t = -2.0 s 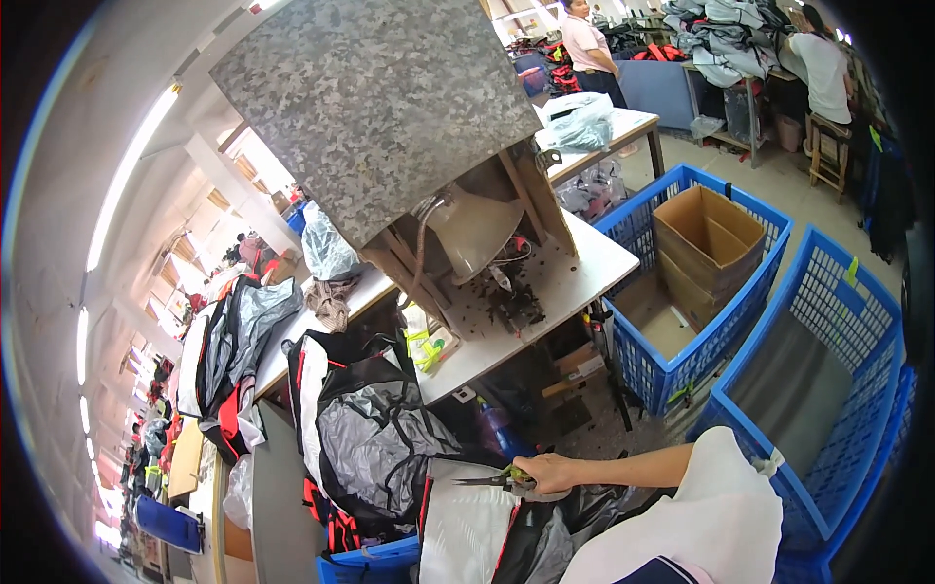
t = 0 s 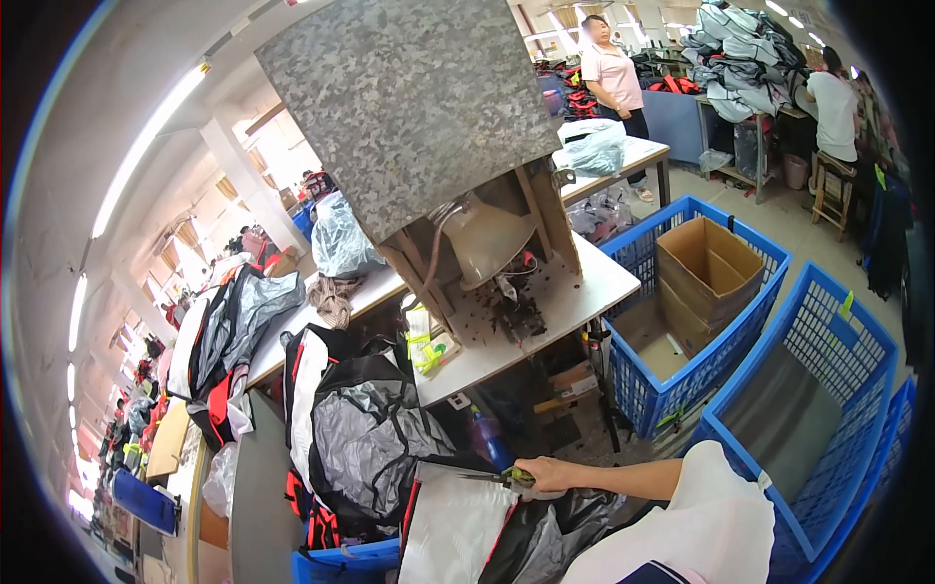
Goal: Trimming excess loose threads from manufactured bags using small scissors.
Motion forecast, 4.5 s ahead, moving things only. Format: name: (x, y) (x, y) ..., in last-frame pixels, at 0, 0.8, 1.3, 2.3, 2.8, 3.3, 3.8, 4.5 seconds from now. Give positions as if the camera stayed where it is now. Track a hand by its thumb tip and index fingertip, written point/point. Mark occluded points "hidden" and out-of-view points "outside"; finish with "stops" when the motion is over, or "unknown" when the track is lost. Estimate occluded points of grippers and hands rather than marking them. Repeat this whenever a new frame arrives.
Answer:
scissors with yellow-green wrapped handles: (505, 476) (629, 386) (637, 387) (644, 390) (641, 433) (640, 455) (648, 469) (616, 443)
silver and black bag with red straps: (489, 533) (602, 470) (509, 475) (122, 491) (249, 401) (291, 401) stops
left hand: outside (440, 522)/(426, 511) (415, 569)/(400, 561) unknown
right hand: (526, 496)/(521, 475) (639, 399)/(640, 383) (646, 400)/(650, 383) (659, 398)/(657, 380) (642, 440)/(650, 425) (644, 467)/(650, 453) (655, 480)/(665, 472) (612, 459)/(627, 448)

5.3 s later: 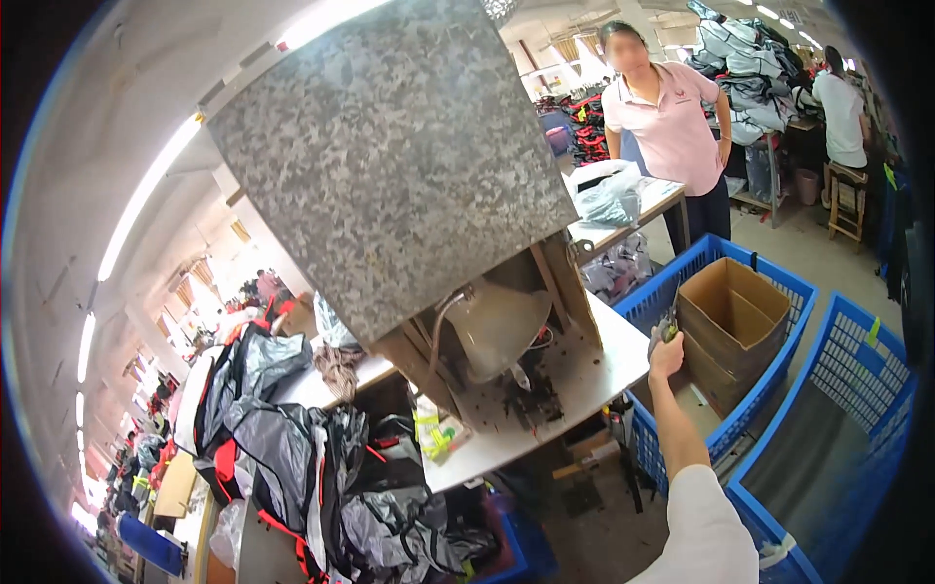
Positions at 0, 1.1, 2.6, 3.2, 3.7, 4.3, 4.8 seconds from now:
scissors with yellow-green wrapped handles: (666, 328) (645, 318) stops
left hand: outside outside/(439, 582) (452, 529)/(521, 493) (461, 449)/(643, 391) (450, 461)/(636, 398) (445, 467)/(623, 404) (486, 459)/(602, 406)

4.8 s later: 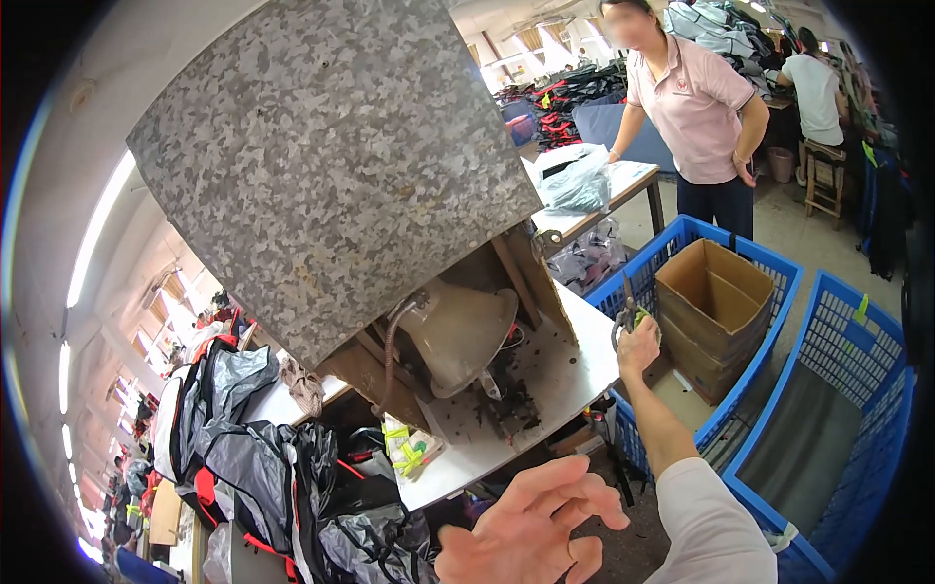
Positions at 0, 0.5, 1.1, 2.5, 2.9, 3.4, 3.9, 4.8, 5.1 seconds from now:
scissors with yellow-green wrapped handles: (630, 312) (627, 310) (622, 315) outside outside hidden outside outside outside
left hand: (438, 535)/(587, 456) (570, 546)/(571, 480) (514, 569)/(526, 564) outside outside unknown
right hand: (630, 329)/(645, 322) (629, 328)/(642, 324) (627, 322)/(637, 322) outside outside unknown

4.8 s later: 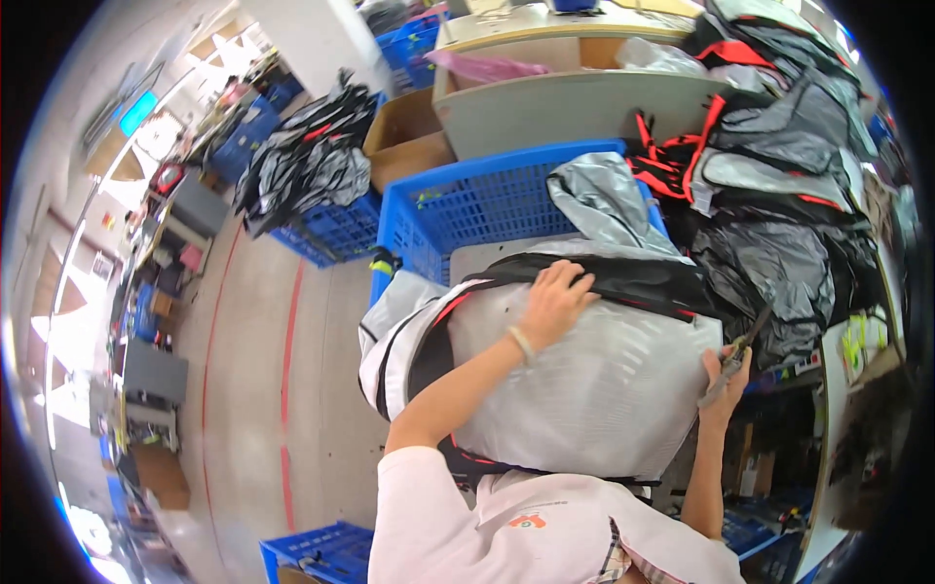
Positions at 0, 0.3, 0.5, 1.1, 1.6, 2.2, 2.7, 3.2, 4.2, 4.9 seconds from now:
scissors with yellow-green wrapped handles: (736, 355) (739, 354) (732, 358) (727, 418) (686, 391) (679, 366) (705, 404) (812, 505) hidden hidden
silver and black bag with red straps: (548, 372) (560, 377) (567, 375) (538, 347) (477, 346) (536, 292) (547, 336) (596, 341) (449, 348) (265, 299)
left hand: (594, 298)/(592, 277) (604, 294)/(593, 290) (599, 294)/(585, 295) (416, 275)/(415, 288) (317, 303)/(335, 281) (311, 203)/(314, 241) (492, 269)/(475, 286) (539, 278)/(514, 263) (550, 298)/(525, 303) (357, 513)/(361, 514)
right hand: (712, 352)/(727, 355) (713, 357)/(727, 359) (705, 362)/(720, 366) (710, 410)/(720, 415) (663, 400)/(684, 392) (657, 373)/(672, 370) (694, 392)/(703, 395) (803, 505)/(800, 521) (552, 331)/(554, 276) (216, 205)/(223, 159)

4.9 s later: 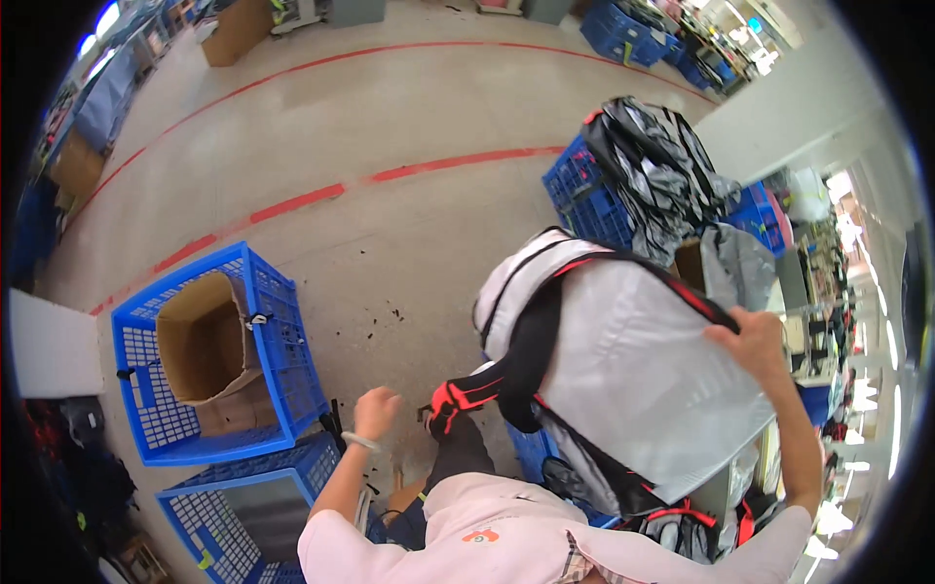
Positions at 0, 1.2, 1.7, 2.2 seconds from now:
silver and black bag with red straps: (628, 372) hidden hidden (220, 76)
left hand: (397, 400)/(392, 397) (297, 340)/(311, 351) (195, 237)/(203, 243) (201, 271)/(205, 272)
right hand: (710, 335)/(739, 332) (383, 115)/(394, 110) (326, 66)/(337, 66) (232, 67)/(240, 66)

